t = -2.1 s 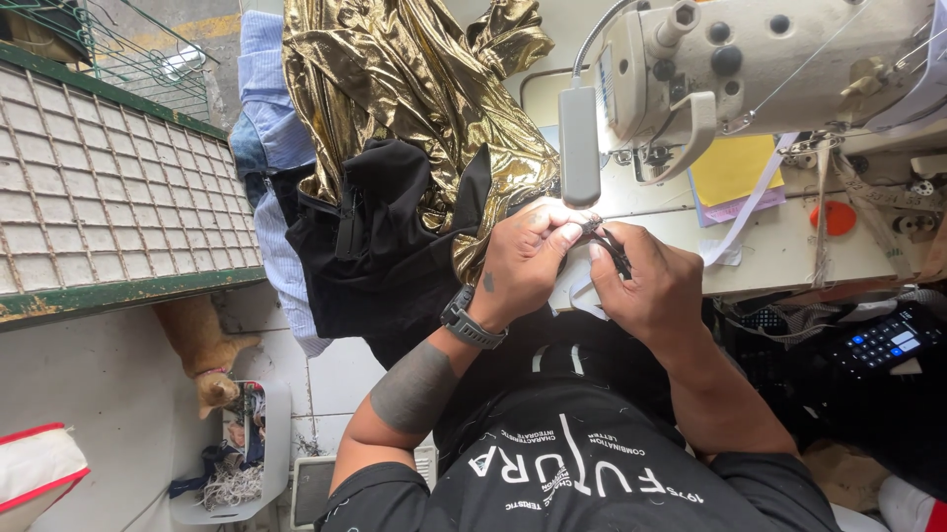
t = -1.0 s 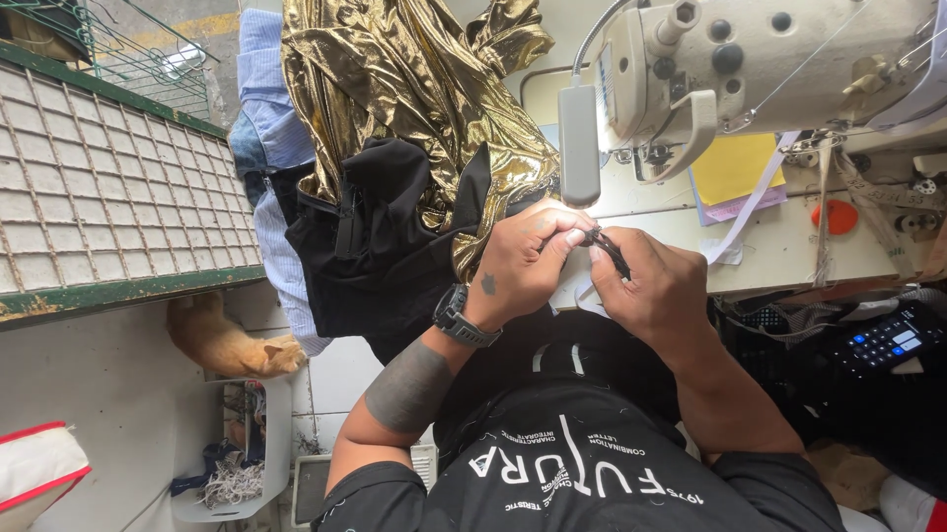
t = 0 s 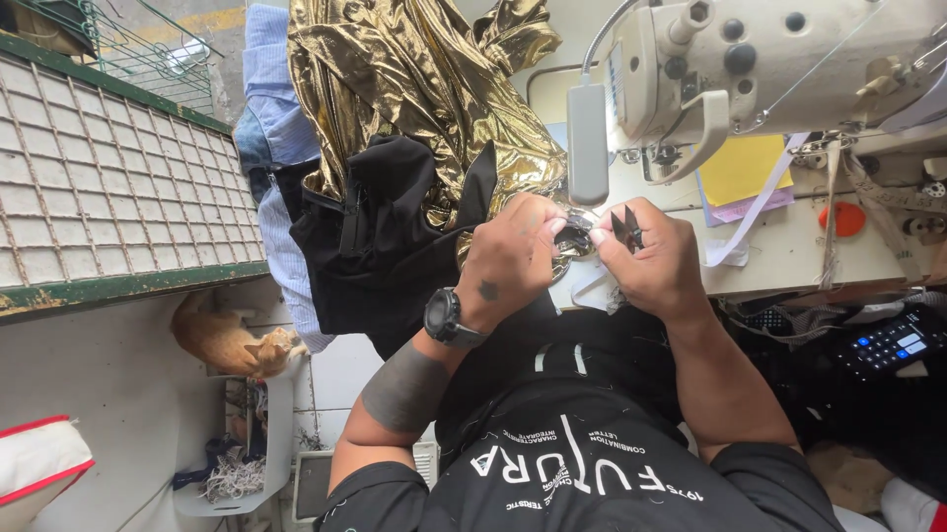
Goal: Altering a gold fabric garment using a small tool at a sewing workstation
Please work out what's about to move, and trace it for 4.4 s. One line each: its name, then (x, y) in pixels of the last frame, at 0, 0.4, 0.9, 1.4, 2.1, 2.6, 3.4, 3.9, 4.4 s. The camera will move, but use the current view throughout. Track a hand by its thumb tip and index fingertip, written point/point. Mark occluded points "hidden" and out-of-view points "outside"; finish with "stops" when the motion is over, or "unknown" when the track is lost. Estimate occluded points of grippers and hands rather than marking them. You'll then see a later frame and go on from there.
black thread snips: (629, 232) (618, 234) (646, 222) (637, 215) (639, 226) (612, 227) (605, 223) (607, 224) (618, 226)
left hand: (557, 215)/(557, 227) (564, 228)/(571, 242) (496, 179)/(502, 187) (593, 232)/(577, 210) (563, 241)/(563, 234) (553, 213)/(565, 231) (574, 234)/(565, 229) (548, 218)/(552, 227) (554, 243)/(543, 211)
right hand: (603, 231)/(604, 227) (596, 236)/(596, 236) (623, 219)/(630, 229) (603, 223)/(605, 219) (606, 228)/(614, 226) (573, 235)/(578, 226) (572, 231)/(579, 239) (576, 232)/(581, 241) (583, 230)/(586, 236)

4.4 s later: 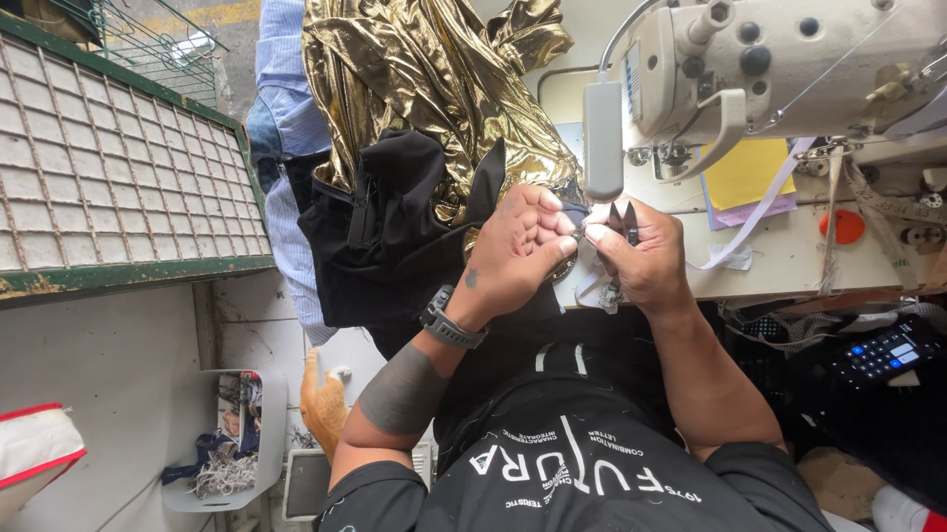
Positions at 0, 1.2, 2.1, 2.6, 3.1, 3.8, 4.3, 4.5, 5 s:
black thread snips: (624, 226) (668, 250) (739, 276) (698, 247) (616, 248) (612, 254) (602, 255) (664, 267) (634, 216)
short white elastic strip: (598, 285) (614, 267) (649, 222) (649, 222) (649, 222) (649, 222) (649, 222) (649, 222) hidden
left hand: (563, 240)/(552, 209) (556, 263)/(578, 252) (589, 274)/(592, 234) (595, 223)/(596, 231) (581, 208)/(584, 226) (590, 226)/(586, 246) (584, 224)/(588, 247) (572, 221)/(568, 228) (521, 179)/(522, 181)
right hand: (590, 230)/(593, 235) (637, 233)/(637, 239) (759, 257)/(730, 266) (693, 221)/(664, 216) (603, 252)/(626, 239) (602, 251)/(616, 251) (601, 250)/(612, 259) (627, 262)/(646, 254) (609, 214)/(608, 211)

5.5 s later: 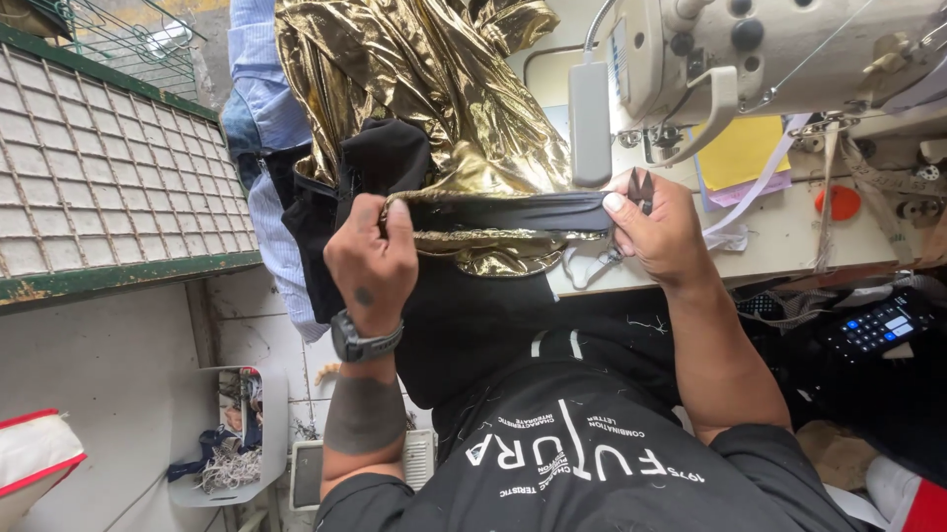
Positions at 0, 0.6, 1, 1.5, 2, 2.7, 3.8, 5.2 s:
gold metallic garment: (441, 106) (436, 100) (438, 103) (437, 102) (437, 103) (425, 84) (416, 73) (418, 64)
black thread snips: (639, 192) (624, 227) (622, 223) (615, 237) (610, 240) (630, 218) (621, 218) (612, 222)
left hand: (396, 203)/(396, 217) (557, 212)/(561, 209) (536, 212)/(539, 222) (544, 230)/(547, 224) (551, 233)/(551, 233) (589, 196)/(571, 197) (570, 180)/(565, 181) (571, 167)/(563, 178)
right hand: (610, 194)/(608, 206) (586, 227)/(592, 220) (589, 215)/(590, 223) (572, 252)/(579, 225) (575, 227)/(580, 224) (591, 204)/(614, 195) (601, 196)/(606, 218) (600, 210)/(608, 206)

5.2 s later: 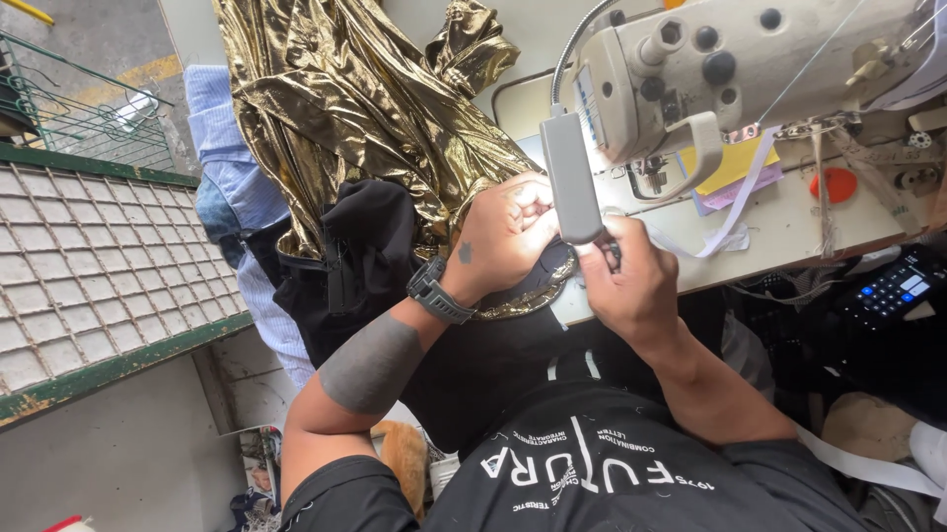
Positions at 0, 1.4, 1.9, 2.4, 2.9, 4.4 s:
black thread snips: (608, 251) (598, 245) (626, 231) (620, 237) (603, 254) (603, 249)

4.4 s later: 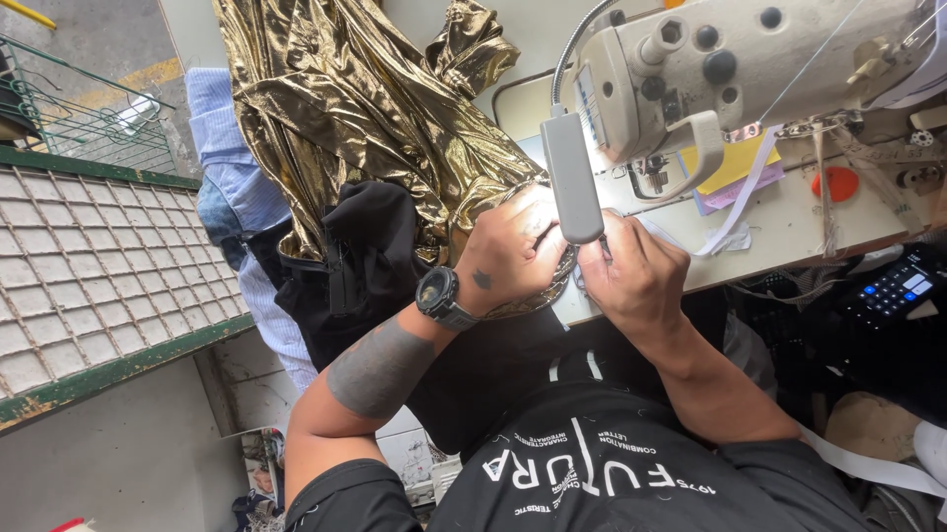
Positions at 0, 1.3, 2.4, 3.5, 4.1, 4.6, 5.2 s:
black thread snips: (604, 248) (598, 241) (625, 229) (602, 252) stops

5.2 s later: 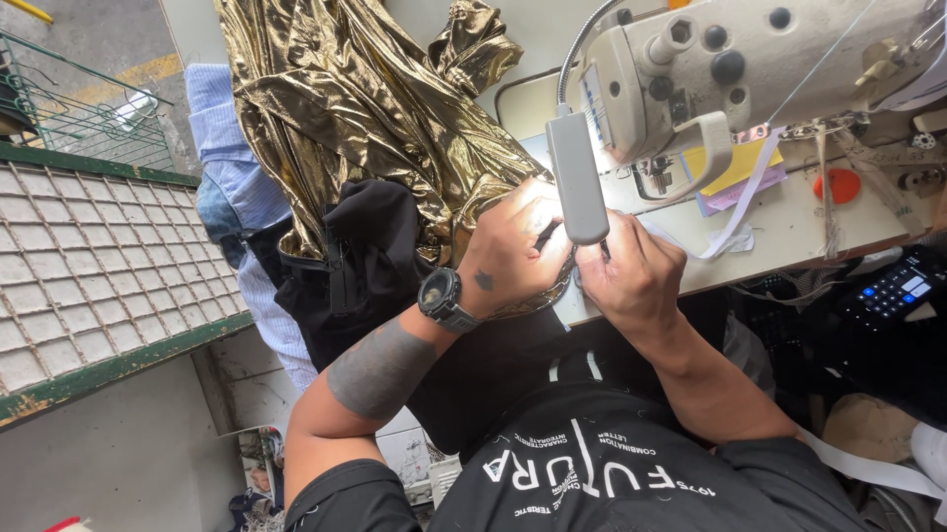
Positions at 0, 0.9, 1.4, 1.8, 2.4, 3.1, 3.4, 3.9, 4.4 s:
black thread snips: (602, 250) (630, 231) (625, 228) (629, 233) (603, 253) (603, 253) (601, 249) (607, 247) (617, 238)
left hand: (564, 215)/(562, 227) (562, 222)/(564, 221) (559, 221)/(552, 227) (551, 217)/(548, 232) (553, 206)/(547, 228) (553, 214)/(552, 228) (564, 223)/(563, 227) (557, 222)/(558, 227) (543, 219)/(545, 230)
right hand: (600, 226)/(597, 217) (602, 227)/(599, 229) (591, 225)/(594, 233) (602, 220)/(603, 222) (596, 233)/(597, 222) (594, 231)/(597, 221) (595, 226)/(597, 226) (598, 231)/(597, 231) (607, 226)/(613, 236)

